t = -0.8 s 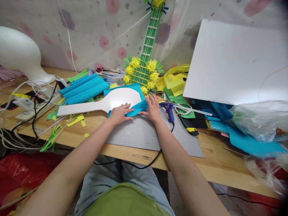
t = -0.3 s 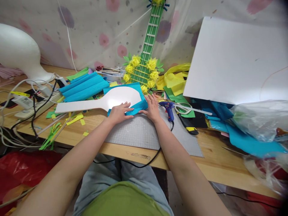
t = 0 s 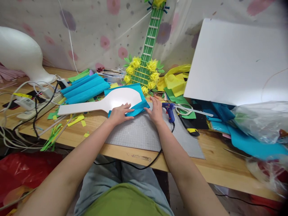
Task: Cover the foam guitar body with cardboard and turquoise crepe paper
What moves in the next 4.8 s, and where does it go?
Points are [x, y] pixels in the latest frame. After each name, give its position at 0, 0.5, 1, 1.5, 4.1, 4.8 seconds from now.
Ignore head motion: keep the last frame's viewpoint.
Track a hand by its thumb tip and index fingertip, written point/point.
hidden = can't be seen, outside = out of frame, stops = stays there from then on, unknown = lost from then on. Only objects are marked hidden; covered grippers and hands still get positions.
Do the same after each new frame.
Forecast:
white foam guitar body: [122, 99] [122, 100] [122, 99] [122, 99] [135, 97] [132, 99]
turquoise crepe paper sheet: [140, 106] [140, 107] [140, 106] [140, 107] [137, 116] [134, 121]
left hand: [133, 117]/[134, 110] [133, 117]/[134, 111] [133, 118]/[134, 111] [133, 119]/[134, 108] [120, 94]/[116, 90] [120, 114]/[125, 115]
right hand: [145, 106]/[150, 98] [141, 113]/[140, 114] [143, 111]/[141, 112] [145, 110]/[143, 111] [140, 108]/[141, 107] [168, 120]/[174, 124]

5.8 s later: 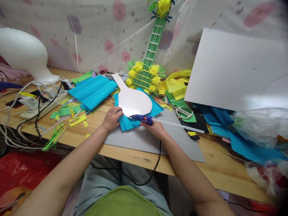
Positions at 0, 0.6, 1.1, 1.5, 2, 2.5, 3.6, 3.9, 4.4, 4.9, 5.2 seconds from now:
blue hot glue gun: [143, 119] [143, 121] [150, 121] [151, 121] [151, 116] [141, 123] [145, 120] [143, 121] [143, 120] [148, 121] [149, 121]
left hand: [120, 117]/[123, 116] [119, 119]/[124, 119] [157, 116]/[157, 114] [160, 116]/[159, 118] [124, 112]/[133, 108] [122, 121]/[124, 123] [124, 116]/[128, 115] stops
right hand: [141, 123]/[142, 121] [140, 125]/[142, 123] [143, 122]/[145, 125] [144, 122]/[145, 125] [148, 121]/[148, 123] [140, 127]/[142, 125] [145, 124]/[146, 122] [142, 123]/[144, 123] [142, 123]/[145, 122] [146, 124]/[147, 121] [147, 124]/[149, 122]

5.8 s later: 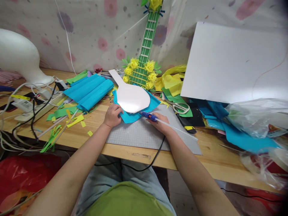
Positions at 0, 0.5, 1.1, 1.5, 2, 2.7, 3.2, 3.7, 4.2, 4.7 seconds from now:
turquoise crepe paper sheet: [130, 118] [131, 118] [130, 118] [131, 118] [131, 118] [130, 118] [126, 119] [128, 113] [129, 111] [130, 110]
blue hot glue gun: [149, 116] [150, 116] [152, 114] [158, 111] [169, 107] [166, 109] stops
left hand: [120, 114]/[122, 114] [119, 114]/[121, 114] [118, 113]/[120, 113] [117, 113]/[120, 113] [117, 114]/[120, 113] [120, 113]/[123, 112] [121, 116]/[126, 113] [126, 113]/[126, 113] [129, 111]/[124, 111] [129, 110]/[129, 106]
right hand: [147, 120]/[149, 118] [148, 119]/[150, 118] [150, 117]/[151, 116] [155, 115]/[157, 115] [164, 108]/[168, 112] [141, 123]/[144, 120] [132, 116]/[131, 118] [133, 111]/[132, 111] stops

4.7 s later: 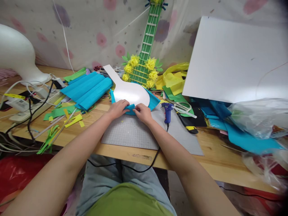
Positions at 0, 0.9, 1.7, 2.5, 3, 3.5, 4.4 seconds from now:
white foam guitar body: [131, 94] [131, 95] [132, 95] [132, 94] [131, 95] [131, 95] [125, 97]
turquoise crepe paper sheet: [130, 109] [132, 110] [132, 111] [133, 110] [138, 110] [138, 110] [140, 115]
left hand: [129, 109]/[129, 106] [135, 115]/[135, 104] [133, 114]/[135, 105] [137, 111]/[135, 106] [136, 111]/[134, 105] [135, 110]/[134, 106] [135, 116]/[136, 105]
right hand: [134, 109]/[135, 110] [133, 108]/[135, 109] [139, 111]/[138, 112] [135, 109]/[136, 108] [140, 111]/[140, 108] [142, 107]/[142, 108] [137, 116]/[136, 113]

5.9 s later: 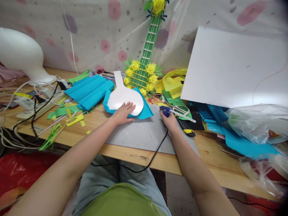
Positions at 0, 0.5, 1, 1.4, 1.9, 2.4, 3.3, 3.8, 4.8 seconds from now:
blue hot glue gun: hidden [154, 114] [147, 119] [143, 120] [140, 120] [144, 120] [150, 118] [153, 114] [156, 110]
left hand: [134, 120]/[136, 106] [129, 118]/[132, 115] [128, 116]/[130, 117] [127, 117]/[128, 119] [125, 118]/[128, 115] [124, 118]/[127, 114] [124, 118]/[127, 114] [126, 118]/[129, 113] [125, 110]/[127, 108]

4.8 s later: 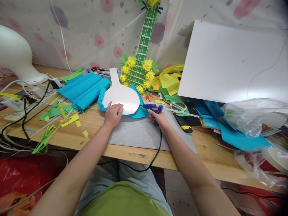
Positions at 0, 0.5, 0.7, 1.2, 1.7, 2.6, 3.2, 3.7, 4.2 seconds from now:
turquoise crepe paper sheet: [140, 113] [139, 114] [138, 115] [142, 108] [141, 108] [140, 111] [140, 111] [140, 110] [141, 105]
blue hot glue gun: [154, 108] [153, 110] [152, 111] [143, 117] [141, 117] [161, 107] [164, 106] stops
left hand: [122, 108]/[124, 107] [121, 108]/[124, 107] [121, 108]/[123, 107] [120, 109]/[120, 114] [121, 109]/[120, 115] [119, 109]/[120, 113] [114, 110]/[118, 108] [122, 118]/[127, 111] [127, 119]/[128, 114]
right hand: [148, 110]/[152, 115] [147, 113]/[152, 117] [146, 114]/[151, 119] [141, 121]/[143, 119] [138, 121]/[142, 120] [154, 110]/[156, 112] [159, 109]/[163, 110] [142, 122]/[143, 118] [135, 114]/[134, 115]

